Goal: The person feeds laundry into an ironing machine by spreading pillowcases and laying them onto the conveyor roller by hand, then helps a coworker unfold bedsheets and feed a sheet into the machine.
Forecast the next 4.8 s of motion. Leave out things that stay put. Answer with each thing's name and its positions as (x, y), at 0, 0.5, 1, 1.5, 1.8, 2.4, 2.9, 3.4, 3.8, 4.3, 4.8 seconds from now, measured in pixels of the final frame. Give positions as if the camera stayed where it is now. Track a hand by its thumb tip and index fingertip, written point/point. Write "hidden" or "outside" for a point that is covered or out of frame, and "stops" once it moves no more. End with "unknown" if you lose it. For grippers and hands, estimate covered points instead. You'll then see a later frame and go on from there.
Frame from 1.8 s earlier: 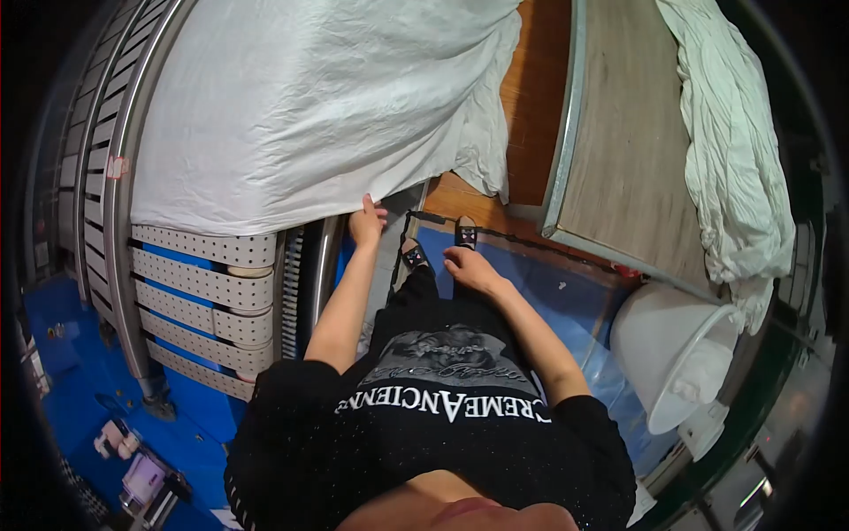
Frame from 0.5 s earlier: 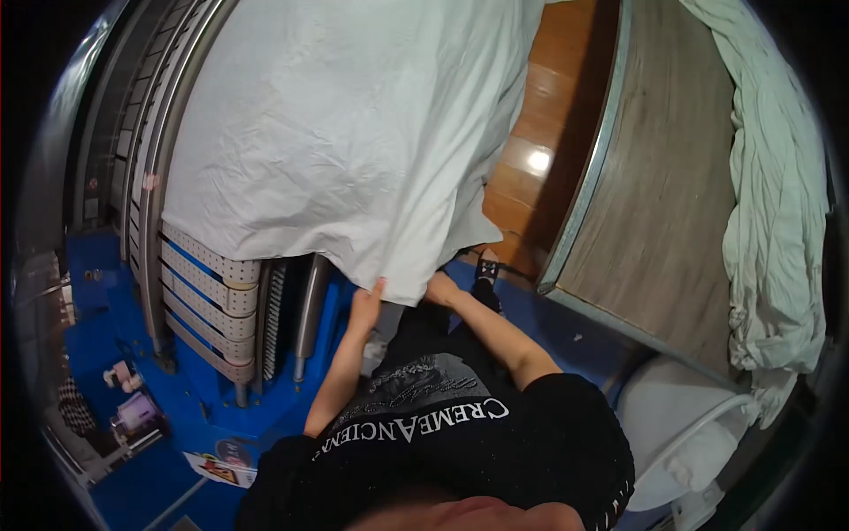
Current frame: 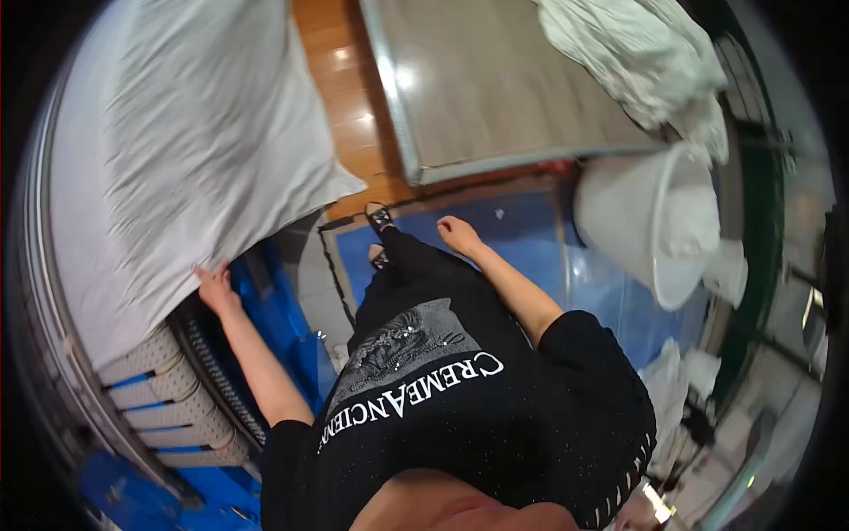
flat white bedsheet: (199, 153) (184, 121) (198, 54) (210, 28) (199, 55) stops
pile of white linens: (637, 60) (637, 60) (637, 60) (637, 60) (637, 60) (637, 60) (643, 52) (631, 54) (618, 52) (594, 55) (610, 31)
left hand: (194, 270)/(208, 266) (215, 291)/(198, 289) (289, 206)/(276, 213) (436, 77)/(422, 73) (640, 41)/(622, 20) outside (598, 54)/(590, 58) (597, 48)/(592, 52) (585, 39)/(578, 37) (558, 19)/(546, 19) outside
right hand: (439, 230)/(440, 228) (545, 199)/(543, 201) (694, 53)/(705, 69) (687, 33)/(690, 35) outside (591, 90)/(590, 88) (673, 112)/(669, 113) (601, 62)/(598, 60) (586, 89)/(588, 88) (605, 119)/(607, 115) (549, 77)/(544, 69)

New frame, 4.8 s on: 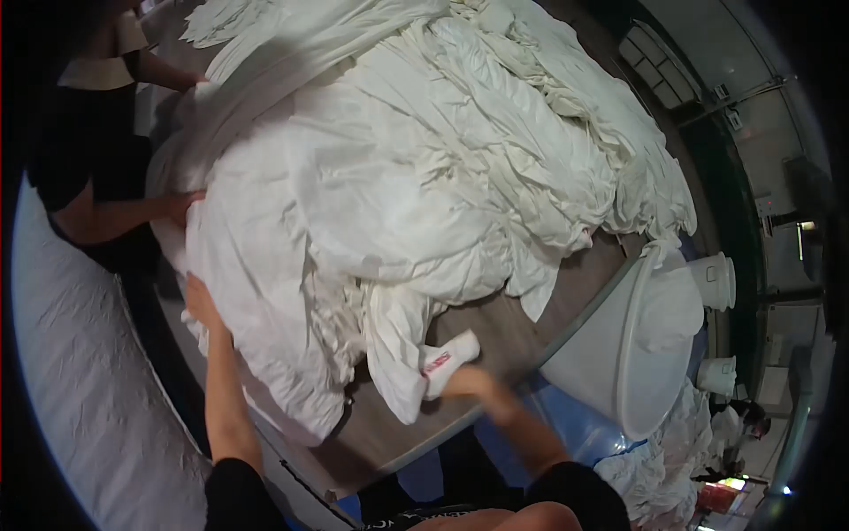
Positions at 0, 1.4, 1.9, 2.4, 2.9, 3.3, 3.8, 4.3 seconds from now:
crumpled white bedsheet: (265, 73) (265, 73) (265, 73) (265, 73) (240, 68) (140, 193) (86, 312) (141, 387)
pile of white linens: (431, 186) (420, 150) (290, 282) (381, 137) stops
left hand: (205, 277)/(187, 272) (325, 280)/(243, 295) (224, 408)/(196, 393) outside (201, 503)/(200, 496) (153, 348)/(141, 330) unknown
right hand: (413, 385)/(399, 371) (516, 193)/(528, 163) (472, 411)/(470, 379) (313, 457)/(310, 424) (117, 254)/(162, 215) (65, 351)/(81, 346) (99, 478)/(101, 449) (130, 523)/(136, 513)

